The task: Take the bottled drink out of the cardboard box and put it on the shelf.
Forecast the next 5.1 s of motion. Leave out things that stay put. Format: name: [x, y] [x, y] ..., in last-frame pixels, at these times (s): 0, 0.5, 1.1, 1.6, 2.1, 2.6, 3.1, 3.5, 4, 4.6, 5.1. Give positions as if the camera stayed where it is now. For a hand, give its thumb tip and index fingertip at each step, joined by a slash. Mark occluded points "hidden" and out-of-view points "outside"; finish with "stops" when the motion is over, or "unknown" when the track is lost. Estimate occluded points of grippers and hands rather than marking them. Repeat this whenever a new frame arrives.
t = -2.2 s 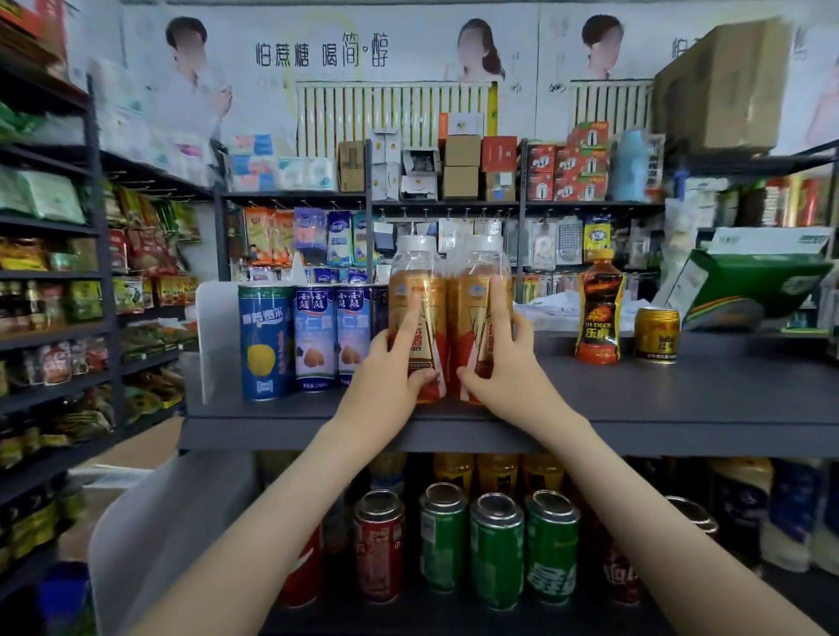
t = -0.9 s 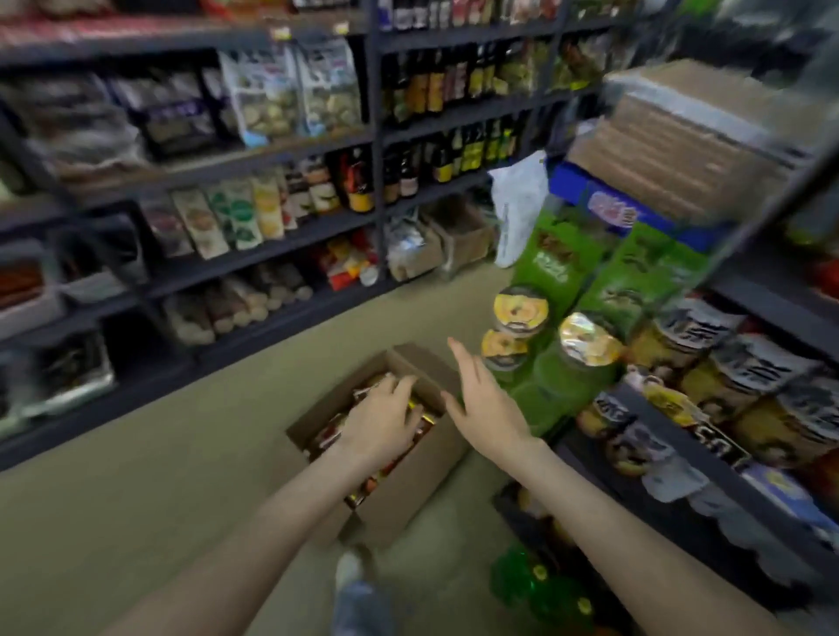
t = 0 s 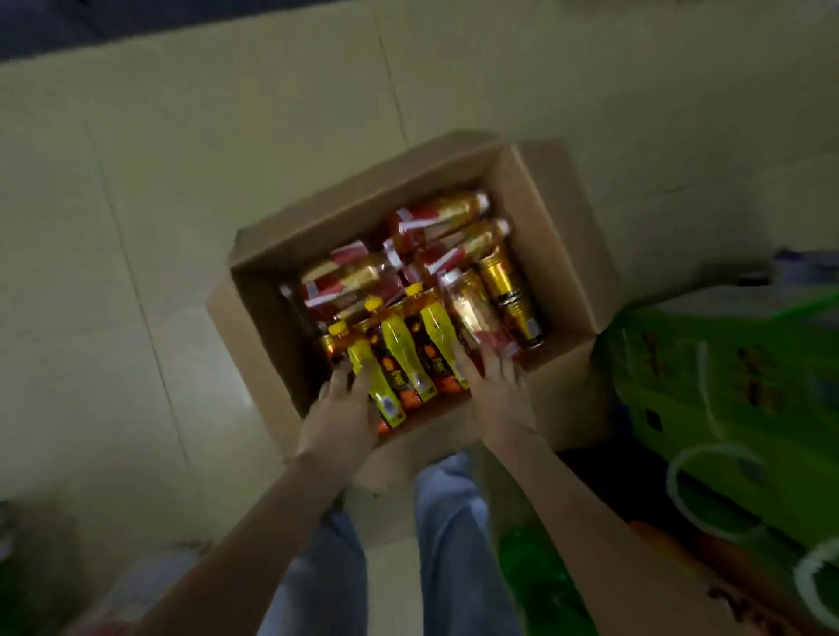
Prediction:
gold and red drink bottle with clear cap: [477, 313] [468, 307] [376, 319] [270, 335] [172, 327] hidden hidden hidden hidden hidden hidden
gold and red drink bottle with clear cap: [349, 279] [349, 279] [349, 279] [345, 280] [365, 273] [407, 449] hidden hidden hidden hidden hidden
left hand: [373, 397]/[369, 353] [419, 369]/[418, 338] [390, 322]/[349, 294] [282, 342]/[238, 318] [182, 328]/[142, 305] unknown
right hand: [477, 398]/[460, 331] [477, 343]/[477, 286] [410, 308]/[415, 268] [353, 297]/[329, 257] [351, 294]/[333, 247] unknown

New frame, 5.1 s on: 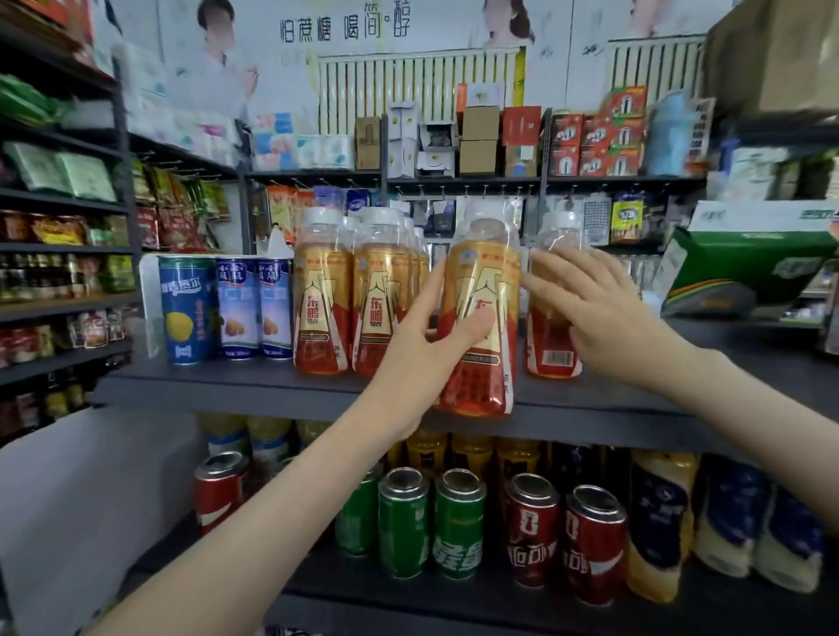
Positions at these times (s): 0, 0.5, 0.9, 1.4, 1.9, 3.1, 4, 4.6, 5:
gold and red drink bottle with clear cap: [480, 311] [469, 298] [448, 288] [450, 285] [453, 285] [443, 286] hidden hidden hidden
gold and red drink bottle with clear cap: [557, 296] [548, 285] [548, 285] [548, 285] [548, 285] [482, 294] [449, 287] stops
left hand: [497, 308]/[454, 247] [439, 295]/[439, 242] [389, 343]/[401, 269] [387, 342]/[398, 271] [387, 342]/[398, 271] [383, 344]/[388, 275] [379, 345]/[387, 276] [346, 384]/[349, 326] outside
right hand: [569, 320]/[516, 273] [451, 354]/[491, 242] [436, 330]/[456, 245] [447, 322]/[459, 252] [462, 325]/[464, 265] [466, 313]/[496, 229] [436, 335]/[446, 252] [443, 323]/[451, 296] outside/[172, 622]

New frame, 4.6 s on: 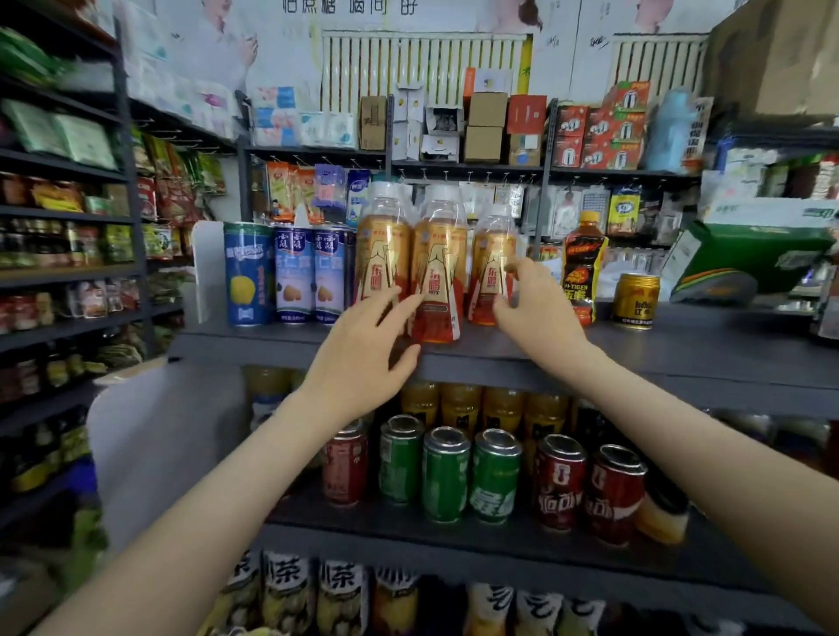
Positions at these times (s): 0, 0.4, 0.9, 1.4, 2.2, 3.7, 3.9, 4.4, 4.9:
left hand: [415, 345]/[417, 292] outside/[232, 574] outside outside outside outside outside outside outside
right hand: [500, 293]/[506, 269] [283, 592]/[281, 541] outside outside outside outside outside outside outside

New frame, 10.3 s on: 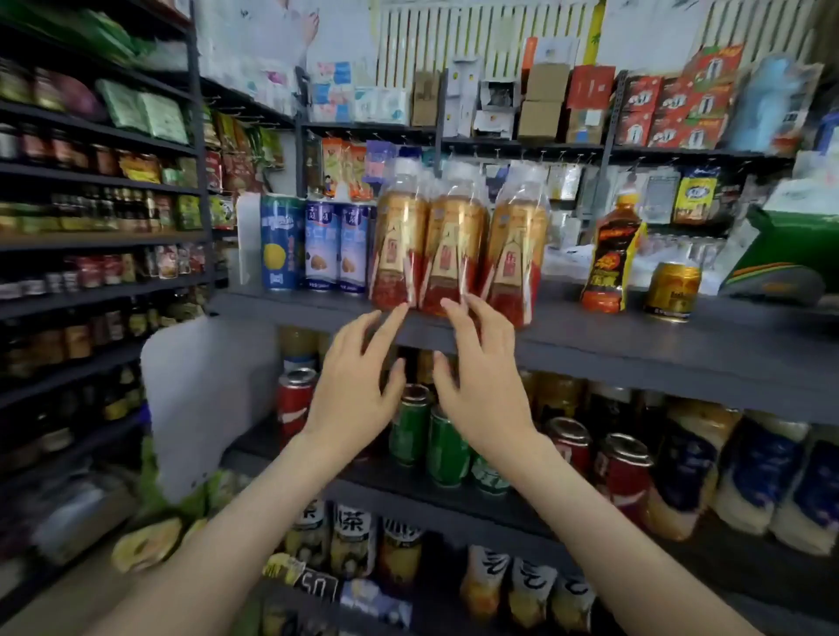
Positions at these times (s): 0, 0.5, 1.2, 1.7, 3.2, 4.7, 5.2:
gold and red drink bottle with clear cap: hidden hidden outside outside outside [21, 454] [345, 373]
left hand: [401, 359]/[398, 304] outside outside outside outside [116, 508]/[36, 405] [342, 406]/[352, 317]
right hand: [439, 350]/[449, 299] outside outside outside outside [66, 476]/[149, 383] [354, 417]/[437, 275]

